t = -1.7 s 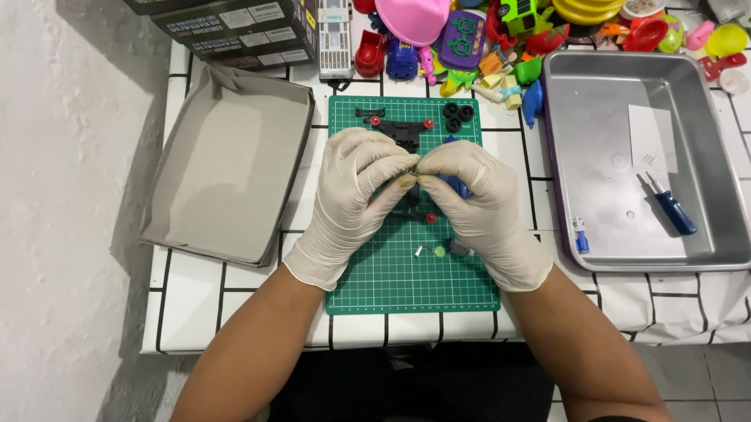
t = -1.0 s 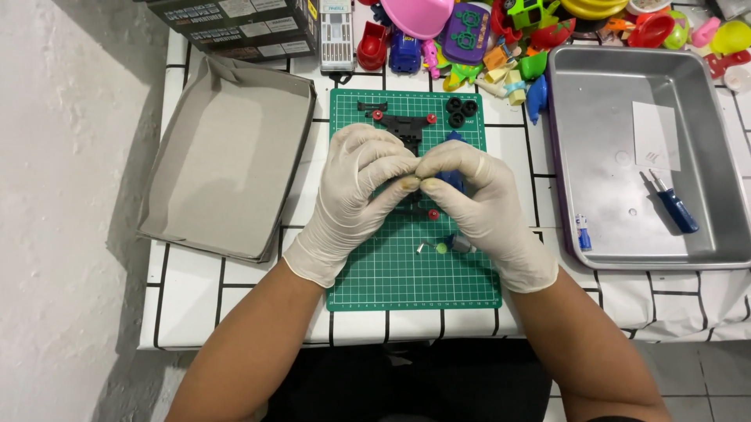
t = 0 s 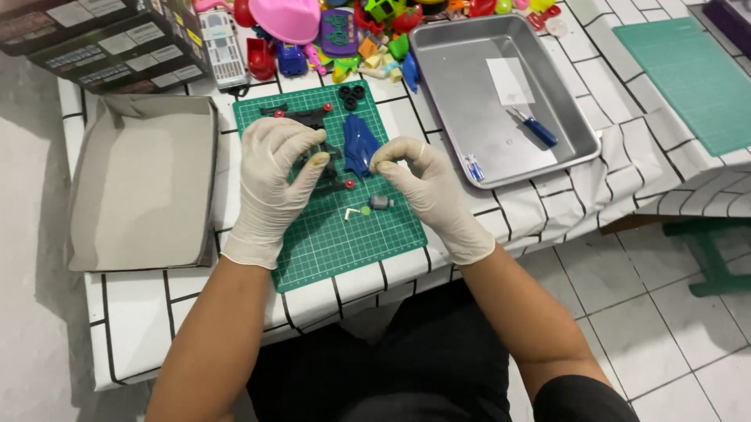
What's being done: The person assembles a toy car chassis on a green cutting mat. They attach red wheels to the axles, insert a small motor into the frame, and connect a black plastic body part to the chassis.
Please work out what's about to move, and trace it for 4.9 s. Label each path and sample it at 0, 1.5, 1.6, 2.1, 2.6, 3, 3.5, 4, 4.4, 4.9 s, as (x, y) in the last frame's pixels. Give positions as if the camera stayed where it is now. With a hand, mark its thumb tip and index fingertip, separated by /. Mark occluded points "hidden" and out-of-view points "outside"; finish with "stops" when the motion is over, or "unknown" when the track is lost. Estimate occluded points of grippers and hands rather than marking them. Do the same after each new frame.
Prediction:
small bent metal contact: hidden (576, 334) (587, 340) (589, 342) (536, 300) (406, 238) (307, 147) hidden hidden hidden
left hand: (329, 152)/(323, 133) (576, 336)/(586, 324) (585, 344)/(593, 334) (585, 341)/(591, 331) (542, 304)/(545, 290) (414, 240)/(413, 227) (288, 148)/(280, 112) (310, 175)/(290, 140) (307, 183)/(290, 146) (308, 185)/(293, 156)
right hand: (372, 164)/(372, 158) (575, 335)/(578, 337) (587, 341)/(587, 339) (588, 346)/(590, 342) (528, 299)/(535, 294) (397, 245)/(409, 234) (308, 147)/(311, 140) (307, 163)/(308, 164) (311, 163)/(319, 164) (312, 162)/(318, 162)

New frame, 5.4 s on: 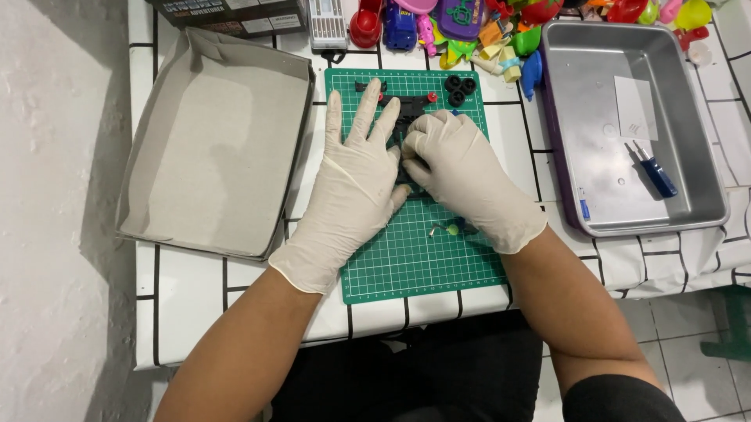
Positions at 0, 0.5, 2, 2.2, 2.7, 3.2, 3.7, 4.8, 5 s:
small bent metal contact: (433, 230) (433, 230) (433, 230) (433, 230) (436, 195) (439, 152) (427, 151) (416, 160) (414, 159)
left hand: (405, 188)/(395, 151) (407, 189)/(395, 152) (417, 165)/(411, 143) (426, 149)/(422, 130) (434, 153)/(433, 135) (449, 159)/(447, 137) (433, 146)/(432, 130) (410, 186)/(389, 149) (412, 180)/(389, 155)
right hand: (408, 161)/(419, 164) (420, 149)/(419, 148) (457, 194)/(455, 195) (454, 232)/(457, 220) (430, 237)/(440, 232) (445, 151)/(444, 158) (447, 145)/(435, 135) (430, 155)/(431, 156) (427, 154)/(426, 157)

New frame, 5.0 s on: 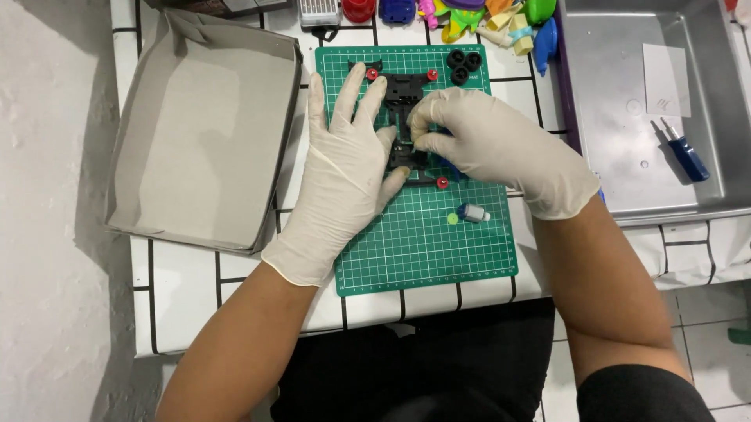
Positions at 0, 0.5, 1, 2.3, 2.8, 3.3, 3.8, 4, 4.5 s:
left hand: (406, 170)/(382, 144) (409, 176)/(388, 136) (410, 178)/(387, 140) (409, 173)/(386, 143) (389, 132)/(399, 109) (371, 106)/(381, 90) (360, 103)/(354, 70) (369, 105)/(364, 71) (408, 138)/(413, 100)
right hand: (422, 142)/(422, 145) (421, 145)/(426, 149) (417, 140)/(426, 145) (417, 148)/(409, 138) (432, 130)/(422, 134) (465, 110)/(451, 113) (476, 95)/(467, 85) (498, 126)/(485, 117) (479, 231)/(477, 208)

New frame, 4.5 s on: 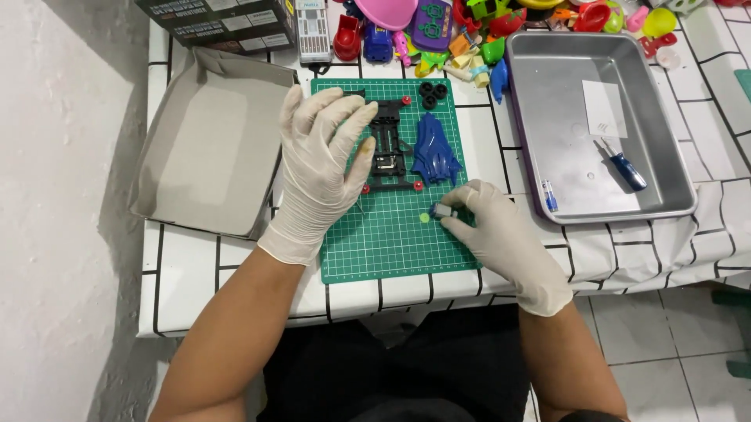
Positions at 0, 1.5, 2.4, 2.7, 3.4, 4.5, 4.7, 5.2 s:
small silver and blue motor: (442, 211) (393, 152) (385, 154) (385, 156) (380, 158) (373, 162) stops
left hand: (374, 136)/(376, 104) (382, 178)/(371, 128) (382, 178)/(372, 150) (383, 179)/(371, 151) (381, 181)/(377, 144) (389, 180)/(379, 150) (345, 143)/(354, 141) (345, 133)/(338, 131)
right hand: (443, 224)/(442, 205) (397, 162)/(388, 131) (386, 162)/(380, 153) (387, 162)/(385, 159) (387, 166)/(385, 161) (435, 115)/(428, 107) (416, 159)/(416, 152) (393, 198)/(395, 193)

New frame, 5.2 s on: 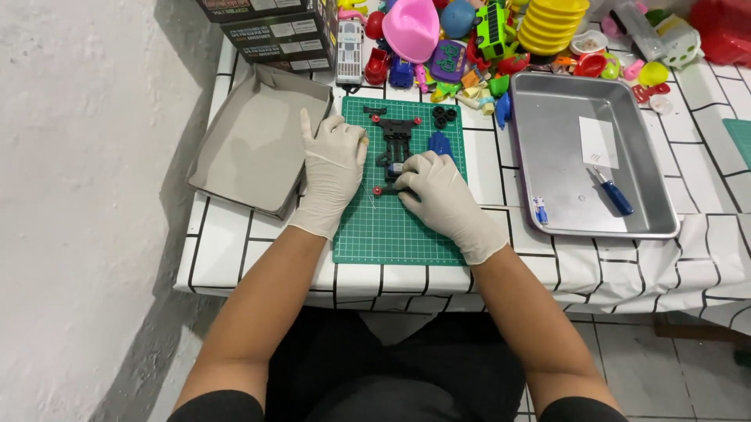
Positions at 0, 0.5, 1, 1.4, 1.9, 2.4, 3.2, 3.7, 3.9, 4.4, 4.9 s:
black toy car chassis with red rollers: (397, 154) (369, 153) (366, 164) (371, 160) (385, 162) stops
black wheel on a metal axle: hidden (341, 167) (358, 223) (377, 172) (469, 163) (481, 179) (413, 202) (411, 201) (409, 200) (400, 195) (398, 187)
left hand: (368, 138)/(362, 137) (330, 162)/(329, 165) (356, 207)/(353, 207) (370, 151)/(376, 153) (426, 181)/(427, 171) (432, 211)/(431, 209) (387, 146)/(388, 148) (386, 148)/(386, 152) (386, 149)/(386, 153) (385, 147)/(388, 149) (385, 147)/(389, 147)
right hand: (403, 196)/(405, 192) (399, 179)/(398, 182) (413, 158)/(410, 161) (413, 152)/(400, 139) (457, 167)/(474, 153) (473, 181)/(489, 169) (404, 205)/(409, 195) (402, 205)/(408, 196) (399, 205)/(406, 195) (404, 198)/(405, 189) (401, 190)/(401, 182)

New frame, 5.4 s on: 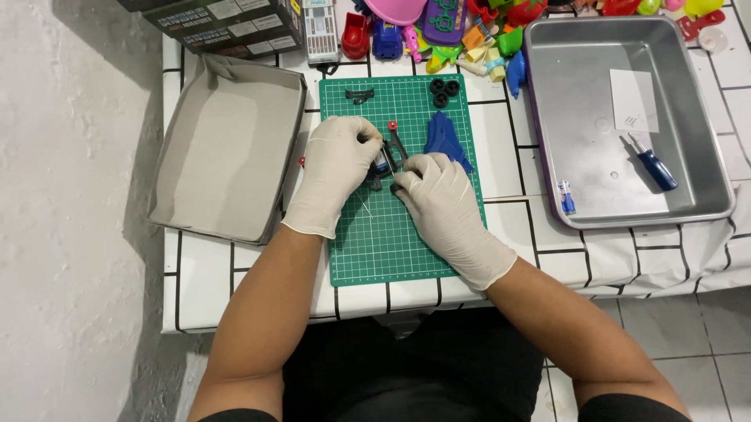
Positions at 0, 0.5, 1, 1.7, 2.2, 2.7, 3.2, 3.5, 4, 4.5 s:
black toy car chassis with red rollers: (375, 168) (375, 167) (370, 173) (380, 144) (379, 130) (386, 136) (386, 140) (391, 143) (392, 149) (390, 142)
small light green gear: hidden hidden (377, 141) (369, 110) (362, 101) (369, 106) hidden hidden hidden hidden
black wheel on a metal axle: (397, 188) (398, 186) (407, 180) (426, 123) (418, 102) (425, 107) (423, 109) (425, 108) (418, 115) (419, 109)
left hand: (374, 144)/(380, 143) (375, 143)/(381, 143) (370, 143)/(381, 138) (366, 110)/(366, 99) (363, 98)/(354, 84) (375, 106)/(368, 89) (372, 107)/(366, 92) (377, 110)/(370, 95) (384, 113)/(377, 97) (379, 108)/(371, 88)
right hand: (402, 186)/(401, 179) (400, 187)/(401, 180) (414, 183)/(410, 177) (420, 128)/(423, 107) (414, 109)/(418, 81) (419, 115)/(428, 91) (418, 118)/(426, 93) (423, 115)/(430, 92) (413, 123)/(419, 101) (413, 117)/(423, 95)

